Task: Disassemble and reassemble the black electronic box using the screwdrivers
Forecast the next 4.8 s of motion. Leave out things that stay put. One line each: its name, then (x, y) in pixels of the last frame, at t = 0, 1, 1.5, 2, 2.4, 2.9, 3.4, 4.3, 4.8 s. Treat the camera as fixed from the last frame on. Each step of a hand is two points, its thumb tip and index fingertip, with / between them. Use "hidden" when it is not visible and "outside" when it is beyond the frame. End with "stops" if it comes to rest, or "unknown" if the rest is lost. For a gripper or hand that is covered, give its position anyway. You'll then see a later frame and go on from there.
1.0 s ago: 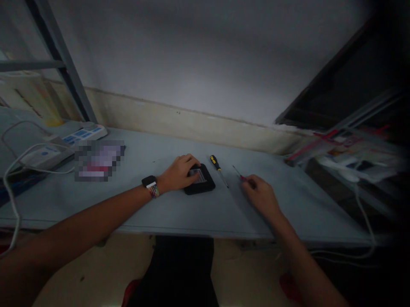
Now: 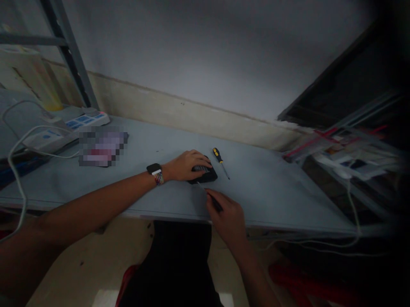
blue and red handled screwdriver: (213, 200) (209, 193) (205, 199) (203, 193) (201, 189) (201, 191) (205, 194) (206, 194) (210, 192)
left hand: (205, 173)/(214, 170) (205, 173)/(213, 169) (205, 172)/(212, 168) (200, 175)/(209, 169) (205, 172)/(212, 168) (194, 182)/(213, 166) stops
right hand: (209, 197)/(202, 191) (206, 187)/(204, 193) (204, 195)/(199, 195) (201, 177)/(195, 178) (203, 191)/(200, 189) (200, 192)/(197, 191) (204, 192)/(200, 192) (205, 192)/(202, 193) (208, 191)/(204, 191)

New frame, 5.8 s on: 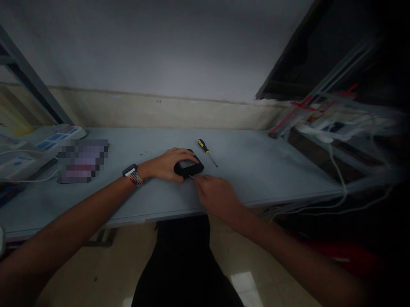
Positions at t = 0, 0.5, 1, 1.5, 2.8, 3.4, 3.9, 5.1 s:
black box cover with label: (188, 165) (188, 165) (188, 166) (188, 165) (189, 164) (187, 162) (185, 151) (183, 141)
black box base with green circuit board: (190, 173) (189, 173) (189, 174) (189, 173) (190, 171) (188, 168) (186, 156) (186, 156)
blue and red handled screwdriver: (195, 179) (206, 182) (203, 182) (214, 181) (221, 180) stops
left hand: (181, 179)/(199, 163) (181, 180)/(198, 164) (182, 180)/(198, 165) (182, 179)/(199, 163) (183, 178)/(199, 153) (184, 175)/(195, 158) (181, 152)/(191, 148) (167, 138)/(175, 134)
right hand: (200, 182)/(196, 183) (200, 180)/(198, 192) (204, 181)/(202, 186) (210, 178)/(205, 181) (195, 176)/(188, 145) (194, 177)/(186, 149) (192, 156)/(186, 150) (186, 137)/(188, 138)

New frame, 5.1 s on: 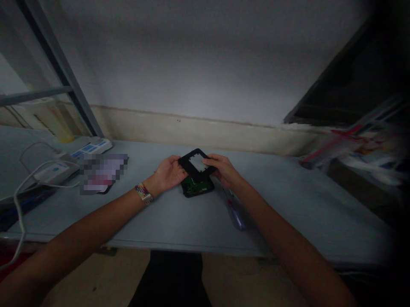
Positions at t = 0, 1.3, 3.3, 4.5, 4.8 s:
black box cover with label: (197, 164) (187, 156) (191, 158) (193, 165) (193, 165)
left hand: (181, 159)/(190, 155) (153, 179)/(164, 156) (183, 164)/(188, 162) (184, 185)/(189, 165) (184, 186)/(190, 164)
right hand: (201, 161)/(203, 160) (190, 157)/(195, 146) (208, 171)/(198, 163) (201, 181)/(201, 175) (202, 180)/(201, 175)

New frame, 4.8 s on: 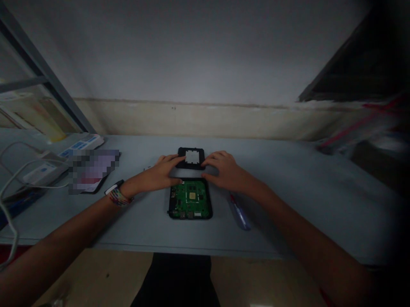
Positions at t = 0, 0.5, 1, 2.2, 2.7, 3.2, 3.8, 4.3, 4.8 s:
left hand: (181, 181)/(187, 157) (181, 181)/(187, 158) (182, 181)/(186, 161) (180, 183)/(193, 170) (219, 232)/(243, 231) unknown
right hand: (202, 174)/(201, 168) (204, 173)/(200, 166) (204, 170)/(201, 167) (201, 169)/(203, 168) (203, 163)/(205, 162) (212, 155)/(212, 156) (212, 157)/(210, 155) (210, 159)/(205, 159) (207, 163)/(202, 161)

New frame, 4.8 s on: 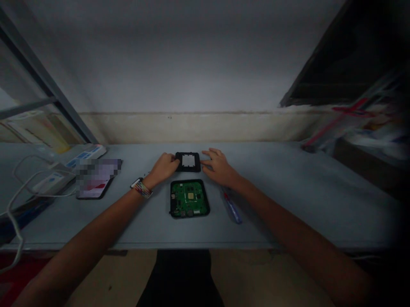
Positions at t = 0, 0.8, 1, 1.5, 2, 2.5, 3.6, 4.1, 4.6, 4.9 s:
black box cover with label: (188, 161) (193, 155) (198, 159) (198, 166) (198, 172) (187, 196) (188, 197) (177, 198) (178, 199) (177, 202)
left hand: (177, 161)/(177, 165) (180, 158)/(181, 151) (183, 159)/(185, 156) (185, 163)/(192, 162) (171, 159)/(172, 145) (175, 157)/(175, 148) (177, 155)/(176, 149) (175, 153)/(175, 147) (176, 155)/(177, 149) (177, 156)/(178, 152)
right hand: (202, 166)/(197, 164) (215, 145)/(213, 152) (210, 150)/(204, 151) (207, 170)/(193, 162) (196, 190)/(188, 169) (188, 216)/(177, 189) (185, 214)/(176, 187) (180, 205)/(164, 197) (179, 207)/(164, 197) (179, 204)/(166, 189)

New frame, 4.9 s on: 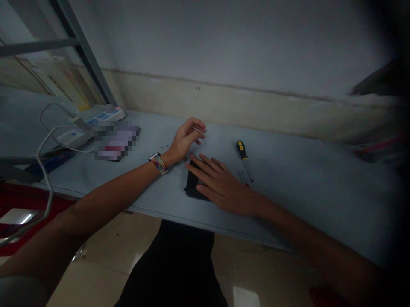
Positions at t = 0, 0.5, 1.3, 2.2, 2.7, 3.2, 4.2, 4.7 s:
black box cover with label: (193, 181) (217, 178) (219, 179) (222, 181) (222, 179) (215, 182) (207, 176) (207, 176)
yellow and black screwdriver: (242, 152) (243, 150) (249, 143) (202, 134) (201, 132) (220, 127) (235, 132) (235, 131)
tiny dark screw: hidden (172, 144) (172, 144) (175, 145) (172, 143) (186, 137) (204, 137) (203, 136)
left hand: (202, 133)/(203, 128) (230, 187)/(235, 164) (232, 192)/(232, 163) (234, 191)/(225, 174) (235, 189)/(221, 176) (227, 173)/(231, 164) (200, 142)/(203, 137) (201, 140)/(203, 136)
right hand: (196, 184)/(184, 166) (252, 135)/(243, 138) (239, 140)/(241, 138) (196, 135)/(205, 127) (194, 133)/(203, 127) (215, 126)/(225, 123) (241, 127)/(242, 130) (241, 127)/(243, 130)

